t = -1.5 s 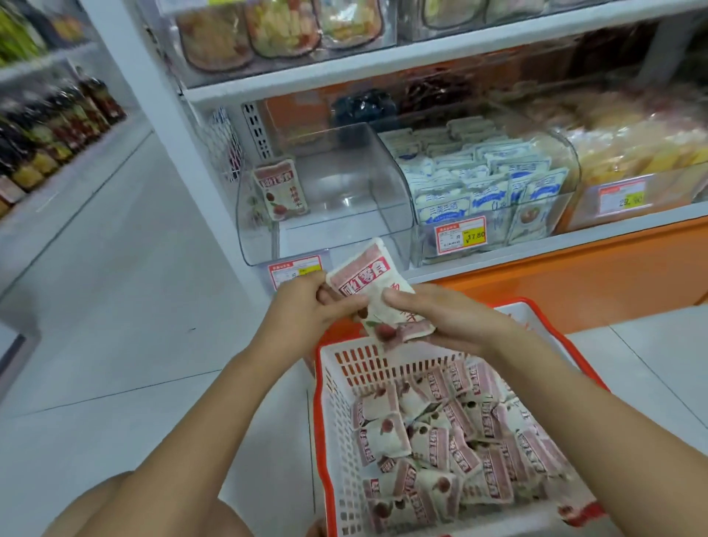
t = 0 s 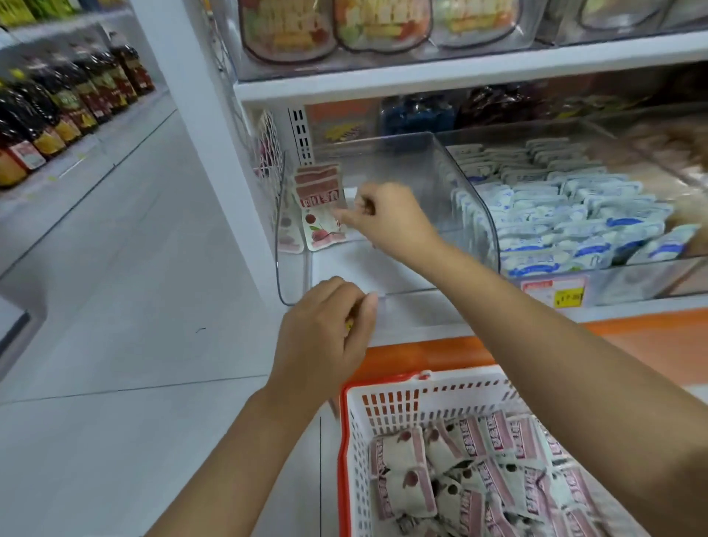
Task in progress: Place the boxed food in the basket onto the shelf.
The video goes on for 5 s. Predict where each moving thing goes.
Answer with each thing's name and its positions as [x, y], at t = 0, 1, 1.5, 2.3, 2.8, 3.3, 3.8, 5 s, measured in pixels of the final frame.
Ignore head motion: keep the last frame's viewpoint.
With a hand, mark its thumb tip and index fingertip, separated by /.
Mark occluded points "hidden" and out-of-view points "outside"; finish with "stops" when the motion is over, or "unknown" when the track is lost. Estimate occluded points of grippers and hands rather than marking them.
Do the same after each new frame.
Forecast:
pink and white dried bayberry packet: [399, 451] [388, 455] [408, 435] [372, 200] [327, 222] [329, 221] [322, 204] [322, 204]
pink and white dried bayberry packet: [407, 492] [407, 492] [407, 492] [407, 492] [407, 492] [407, 492] [407, 492] [445, 496]
left hand: [369, 291]/[361, 318] [355, 447]/[351, 456] [382, 457]/[373, 435] [318, 299]/[327, 283] [321, 289]/[330, 288] [322, 305]/[327, 281] [371, 450]/[369, 439] [380, 488]/[374, 452]
right hand: [337, 211]/[369, 221] [406, 475]/[397, 432] [429, 446]/[425, 451] [379, 224]/[388, 231] [334, 228]/[347, 235] [347, 211]/[357, 218] [440, 416]/[466, 436] [446, 462]/[462, 486]

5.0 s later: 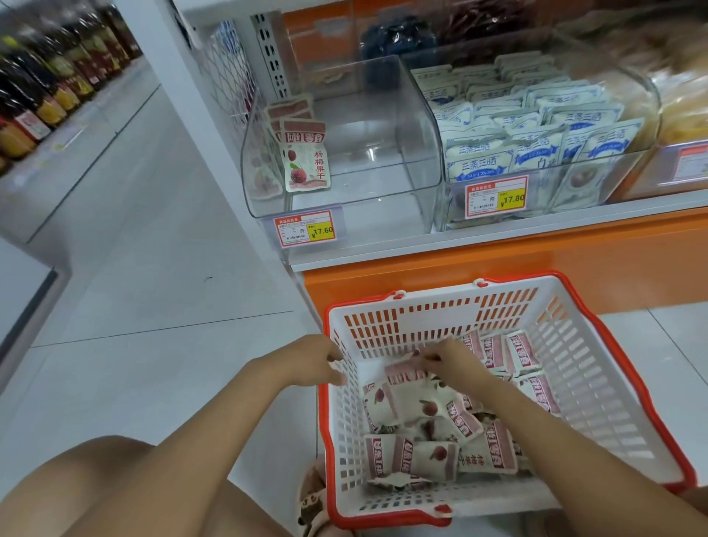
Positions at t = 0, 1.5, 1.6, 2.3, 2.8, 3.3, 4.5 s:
pink and white dried bayberry packet: [412, 389] [311, 121] [309, 141] [301, 162] [300, 165] [292, 163] [292, 163]
pink and white dried bayberry packet: hidden hidden hidden hidden hidden [365, 389] [391, 387]
left hand: [349, 377]/[349, 354] [289, 177]/[255, 139] [287, 185]/[284, 162] [291, 191]/[304, 197] [289, 189]/[303, 199] [322, 269]/[326, 270] [324, 358]/[334, 356]
right hand: [413, 362]/[426, 379] [314, 132]/[321, 123] [311, 147]/[322, 140] [298, 175]/[314, 140] [305, 194]/[325, 156] [334, 203]/[341, 208] [406, 407]/[407, 399]

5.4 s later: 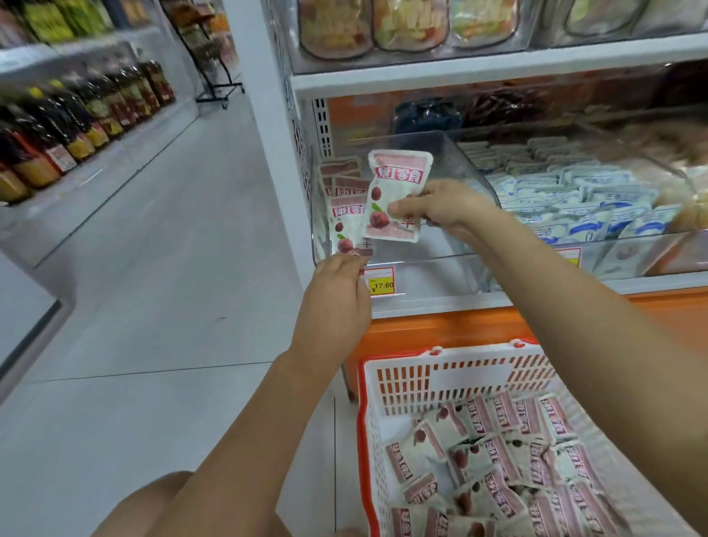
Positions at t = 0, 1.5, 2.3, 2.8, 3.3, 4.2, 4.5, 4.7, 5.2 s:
pink and white dried bayberry packet: [395, 196] [356, 242] [356, 242] [356, 242] [356, 242] [356, 242] hidden hidden hidden
pink and white dried bayberry packet: hidden hidden [438, 425] [446, 422] [421, 188] [347, 247] [351, 233] [347, 233] [348, 223]
left hand: [359, 270]/[362, 245] [375, 423]/[377, 423] [368, 420]/[376, 429] [382, 389]/[384, 391] [367, 268]/[365, 235] [364, 264]/[368, 243] stops
right hand: [389, 215]/[392, 207] [445, 447]/[411, 416] [432, 465]/[409, 437] [442, 420]/[437, 428] [418, 203]/[411, 188] [350, 268]/[357, 258] [336, 250]/[354, 234] [338, 251]/[350, 235] [334, 233]/[368, 201]

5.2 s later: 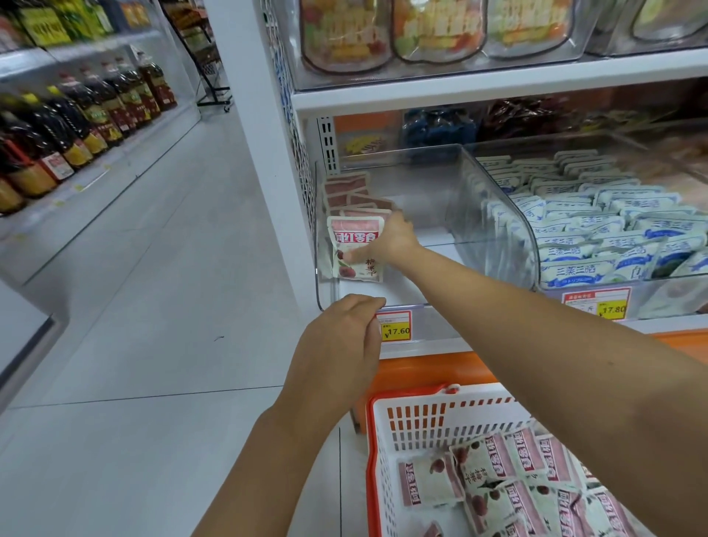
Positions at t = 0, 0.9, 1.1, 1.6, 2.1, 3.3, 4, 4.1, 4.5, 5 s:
pink and white dried bayberry packet: [356, 247] [357, 249] [357, 249] [364, 234] stops
pink and white dried bayberry packet: [483, 461] [483, 461] [483, 461] [483, 461] [481, 466] [482, 259] [354, 264] [355, 266] [364, 266] [364, 266]
left hand: [380, 308]/[381, 281] [381, 311]/[381, 281] [378, 309]/[381, 280] [423, 378]/[419, 370] [390, 471]/[393, 448] [372, 338]/[370, 296] [376, 337]/[369, 287] [379, 343]/[371, 289] [411, 430]/[409, 437] [360, 492]/[362, 503]
right hand: [341, 259]/[378, 221] [355, 280]/[367, 243] [360, 274]/[372, 251] [437, 304]/[466, 324] [501, 476]/[477, 429] [498, 239]/[525, 239] [356, 242]/[360, 227] [370, 232]/[377, 214] [459, 385]/[494, 402] [515, 481]/[522, 505]

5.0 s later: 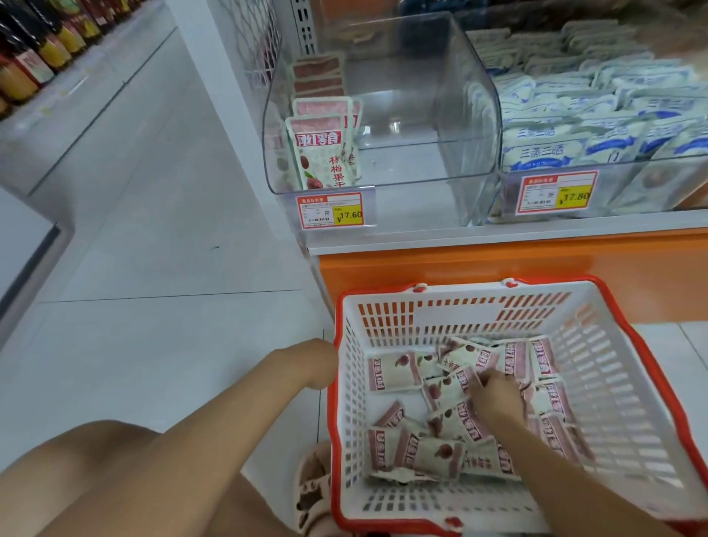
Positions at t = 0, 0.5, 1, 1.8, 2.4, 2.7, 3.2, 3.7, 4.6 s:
pink and white dried bayberry packet: [469, 358] [432, 330] [367, 101] [326, 160] [339, 156] stops
pink and white dried bayberry packet: hidden hidden hidden hidden hidden hidden hidden [439, 262] [332, 176]
left hand: [323, 366]/[326, 376] [365, 316]/[371, 309] [321, 224]/[323, 184] [327, 236]/[327, 195] [350, 343]/[355, 342] [337, 354]/[340, 360] [342, 349]/[344, 359] [354, 247]/[357, 232] [326, 229]/[319, 180]
right hand: [472, 371]/[477, 391] [444, 308]/[445, 312] [384, 51]/[386, 51] [316, 107]/[332, 92] [467, 372]/[473, 387] [438, 389]/[472, 383] [447, 390]/[449, 388] [448, 248]/[444, 241] [289, 156]/[288, 148]

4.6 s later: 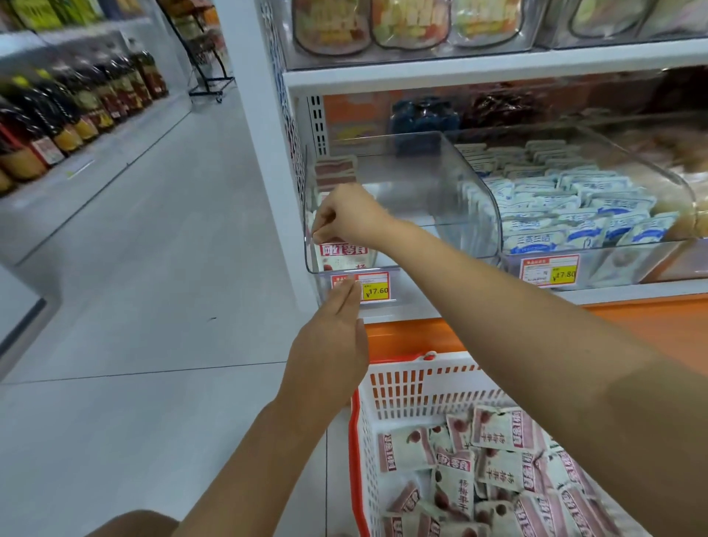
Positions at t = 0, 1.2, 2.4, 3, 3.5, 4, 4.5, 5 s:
pink and white dried bayberry packet: [344, 254] [328, 250] [328, 250] [328, 250] hidden hidden hidden hidden
pink and white dried bayberry packet: hidden hidden [452, 350] [361, 234] [348, 246] [348, 250] [341, 246] [342, 249]
left hand: [363, 305]/[354, 263] [374, 427]/[377, 426] [398, 319]/[396, 304] [364, 287]/[354, 252] [376, 272]/[357, 256] [392, 267]/[374, 267] [393, 249]/[365, 282] [397, 324]/[390, 336]
right hand: [318, 240]/[316, 233] [519, 438]/[524, 446] [469, 338]/[479, 347] [366, 221]/[374, 219] [367, 203]/[376, 228] [354, 243]/[341, 231] [358, 232]/[350, 213] [407, 303]/[429, 328]

